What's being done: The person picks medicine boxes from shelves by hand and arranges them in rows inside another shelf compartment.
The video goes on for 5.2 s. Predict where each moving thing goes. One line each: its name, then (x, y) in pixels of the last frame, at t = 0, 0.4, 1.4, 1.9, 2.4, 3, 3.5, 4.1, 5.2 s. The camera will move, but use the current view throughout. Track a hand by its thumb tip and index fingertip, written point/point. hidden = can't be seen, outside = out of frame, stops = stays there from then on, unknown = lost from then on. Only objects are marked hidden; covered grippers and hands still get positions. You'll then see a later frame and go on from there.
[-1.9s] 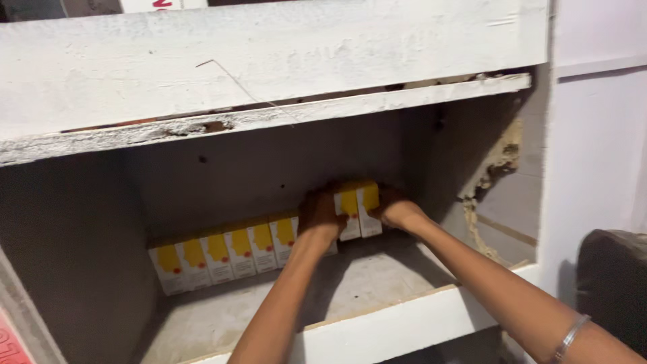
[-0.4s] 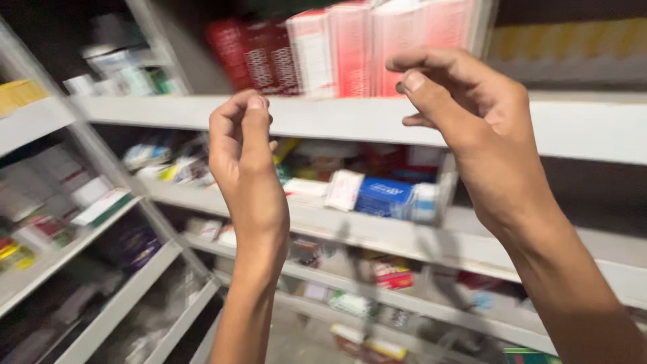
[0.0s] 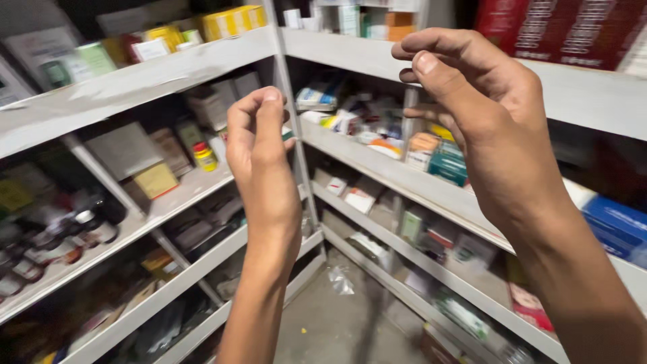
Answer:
yellow and white syrup box: (228, 23) (228, 23) (228, 23) (226, 17) outside outside outside (284, 45) hidden
yellow and white syrup box: (243, 20) (243, 20) (243, 20) (242, 14) outside outside outside (316, 46) hidden
left hand: (268, 97)/(279, 97) (169, 44)/(179, 47) (216, 12)/outside (235, 28)/(213, 9) outside (225, 8)/outside outside (282, 50)/(292, 35) unknown
right hand: (427, 65)/(407, 52) (254, 19)/(247, 15) outside (242, 27)/outside (228, 4)/outside (236, 13)/outside outside (314, 60)/(323, 46) unknown

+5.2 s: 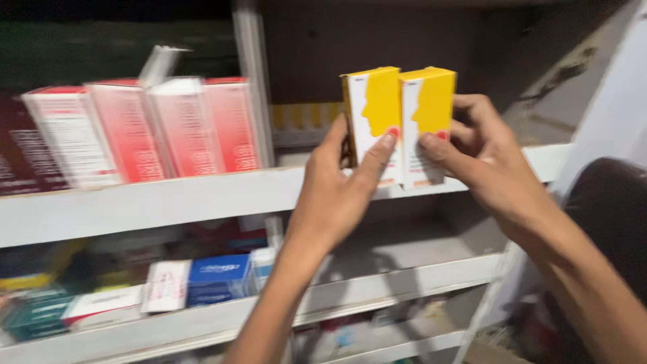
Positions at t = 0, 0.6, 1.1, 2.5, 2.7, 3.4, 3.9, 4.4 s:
yellow and white syrup box: (373, 125) (474, 95) (456, 123) (465, 126) (465, 126) hidden hidden hidden
yellow and white syrup box: (426, 127) (508, 86) (473, 126) (473, 130) (473, 130) hidden hidden hidden
left hand: (397, 143)/(379, 123) (484, 98)/(463, 87) (461, 124)/(456, 102) (480, 101)/(464, 66) (473, 83)/(450, 74) (190, 132)/(201, 136) unknown
right hand: (429, 141)/(432, 109) (498, 95)/(509, 84) (471, 123)/(477, 111) (462, 118)/(466, 112) (463, 104)/(471, 111) (371, 112)/(358, 99) unknown

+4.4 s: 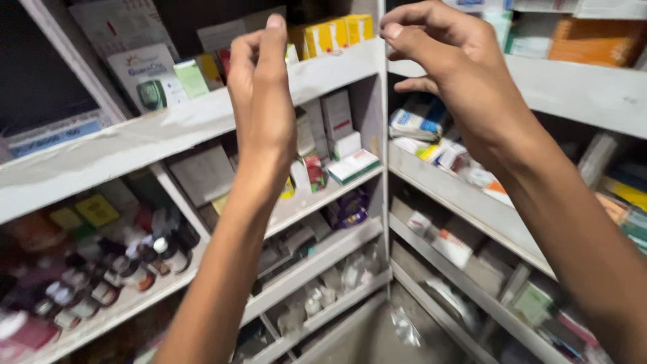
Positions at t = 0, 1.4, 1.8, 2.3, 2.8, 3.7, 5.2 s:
yellow and white syrup box: hidden (254, 47) outside outside (274, 29) (294, 54) hidden
yellow and white syrup box: hidden (262, 39) (265, 50) outside (299, 28) (332, 51) hidden
left hand: (266, 21)/(280, 42) (251, 45)/(241, 39) outside outside (274, 22)/(261, 2) (270, 43)/(297, 36) unknown
right hand: (394, 30)/(382, 29) (267, 54)/(247, 31) (270, 59)/(261, 37) outside (302, 29)/outside (333, 51)/(345, 38) unknown

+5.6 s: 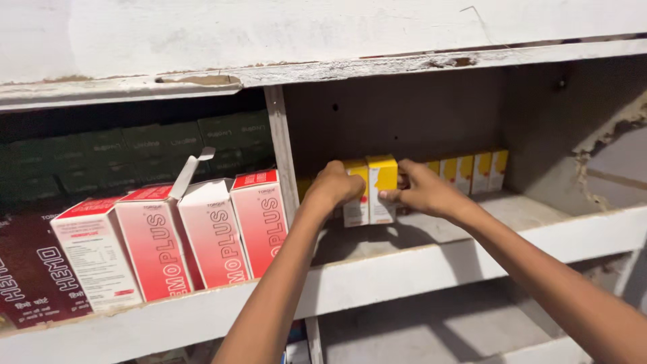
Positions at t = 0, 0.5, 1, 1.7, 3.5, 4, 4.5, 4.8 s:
yellow and white syrup box: (355, 194) (330, 212) (307, 197) (303, 198) hidden hidden hidden hidden
yellow and white syrup box: (382, 189) (352, 199) (323, 194) (325, 194) hidden hidden hidden hidden
left hand: (359, 182)/(346, 176) (330, 194)/(322, 188) (341, 217)/(331, 213) (342, 233)/(327, 222) unknown
right hand: (380, 195)/(385, 177) (337, 213)/(342, 208) (339, 224)/(346, 224) (339, 223)/(338, 220) unknown

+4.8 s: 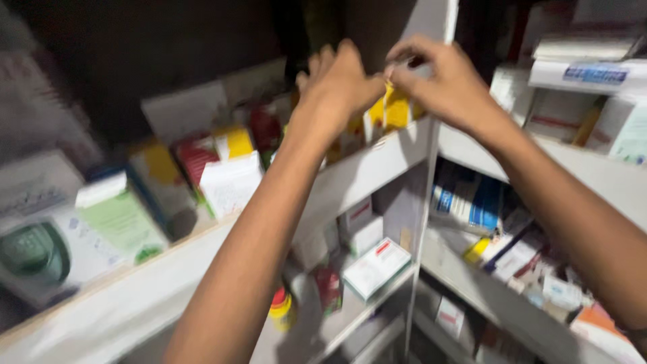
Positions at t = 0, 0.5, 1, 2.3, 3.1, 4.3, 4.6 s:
yellow and white syrup box: (375, 116) (371, 111) (392, 83) (402, 100) outside hidden hidden
yellow and white syrup box: (398, 107) (393, 105) (405, 106) (438, 107) outside hidden hidden
left hand: (385, 82)/(346, 47) (380, 123)/(366, 89) (390, 96)/(377, 63) (419, 114)/(383, 77) outside unknown
right hand: (392, 76)/(391, 60) (418, 117)/(402, 84) (423, 110)/(403, 86) (431, 127)/(421, 107) outside unknown

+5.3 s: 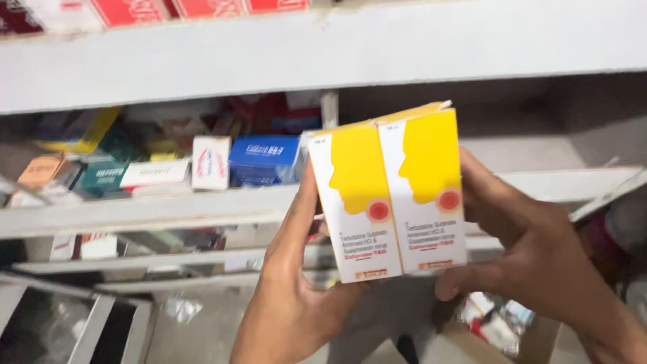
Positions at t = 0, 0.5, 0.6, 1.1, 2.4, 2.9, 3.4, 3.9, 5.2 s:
yellow and white syrup box: (354, 202) outside outside outside outside hidden hidden hidden hidden
yellow and white syrup box: (424, 192) outside outside outside outside hidden hidden hidden hidden
left hand: (378, 274)/(311, 156) outside outside outside outside (186, 176)/(189, 168) unknown
right hand: (440, 283)/(454, 148) outside outside outside outside (342, 98)/(317, 95) outside unknown

